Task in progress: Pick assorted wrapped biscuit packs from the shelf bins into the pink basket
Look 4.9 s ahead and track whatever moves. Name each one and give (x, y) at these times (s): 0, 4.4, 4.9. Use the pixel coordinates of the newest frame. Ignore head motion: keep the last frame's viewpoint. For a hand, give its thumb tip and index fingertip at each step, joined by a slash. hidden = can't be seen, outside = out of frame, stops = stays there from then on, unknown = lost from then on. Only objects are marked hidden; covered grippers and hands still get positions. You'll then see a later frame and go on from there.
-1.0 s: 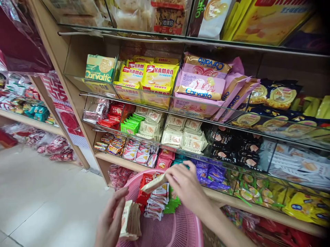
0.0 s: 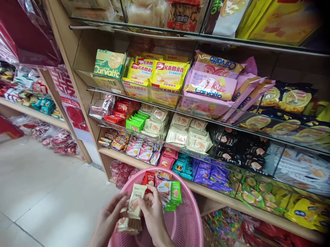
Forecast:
cream biscuit pack: hidden (175, 135) (183, 130)
right hand: (139, 197)/(147, 187) (172, 142)/(177, 134) (183, 134)/(187, 130)

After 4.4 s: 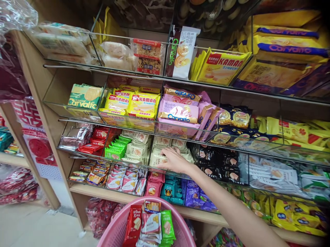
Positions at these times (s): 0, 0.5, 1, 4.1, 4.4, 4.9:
cream biscuit pack: (159, 158) (165, 154) (161, 194) outside stops
right hand: (157, 167)/(161, 158) (165, 159)/(169, 153) (164, 194)/(160, 190) (167, 175)/(167, 179) (165, 176)/(165, 177) (168, 175)/(170, 177)

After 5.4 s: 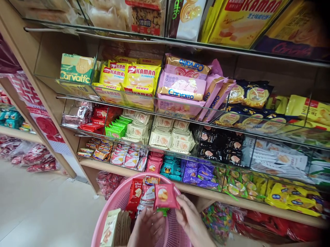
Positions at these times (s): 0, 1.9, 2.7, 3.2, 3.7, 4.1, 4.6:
dark pink biscuit pack: (165, 196) hidden hidden hidden (152, 238) hidden hidden
small stack of dark pink biscuit packs: (154, 166) (154, 166) (153, 164) (154, 162) (161, 215) outside outside
right hand: (177, 198)/(177, 200) (152, 166)/(157, 160) (152, 168)/(155, 160) (155, 167)/(157, 158) (163, 223)/(162, 201) outside/(154, 239) (151, 243)/(153, 230)

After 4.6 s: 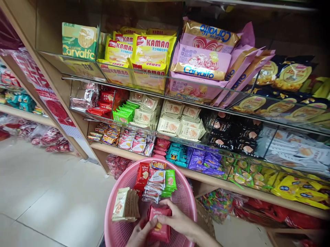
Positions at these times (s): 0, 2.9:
small stack of dark pink biscuit packs: (159, 223) (145, 205)
left hand: (156, 216)/(155, 217) (149, 212)/(152, 210)
right hand: (158, 216)/(159, 206) (146, 213)/(145, 204)

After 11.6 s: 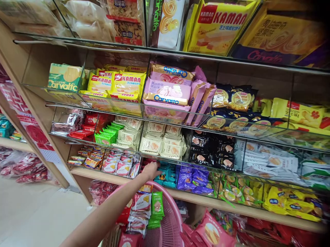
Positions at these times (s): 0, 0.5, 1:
dark pink biscuit pack: (150, 163) (167, 208) (150, 203)
left hand: (163, 172)/(160, 168) (169, 189)/(171, 199) (150, 196)/(154, 198)

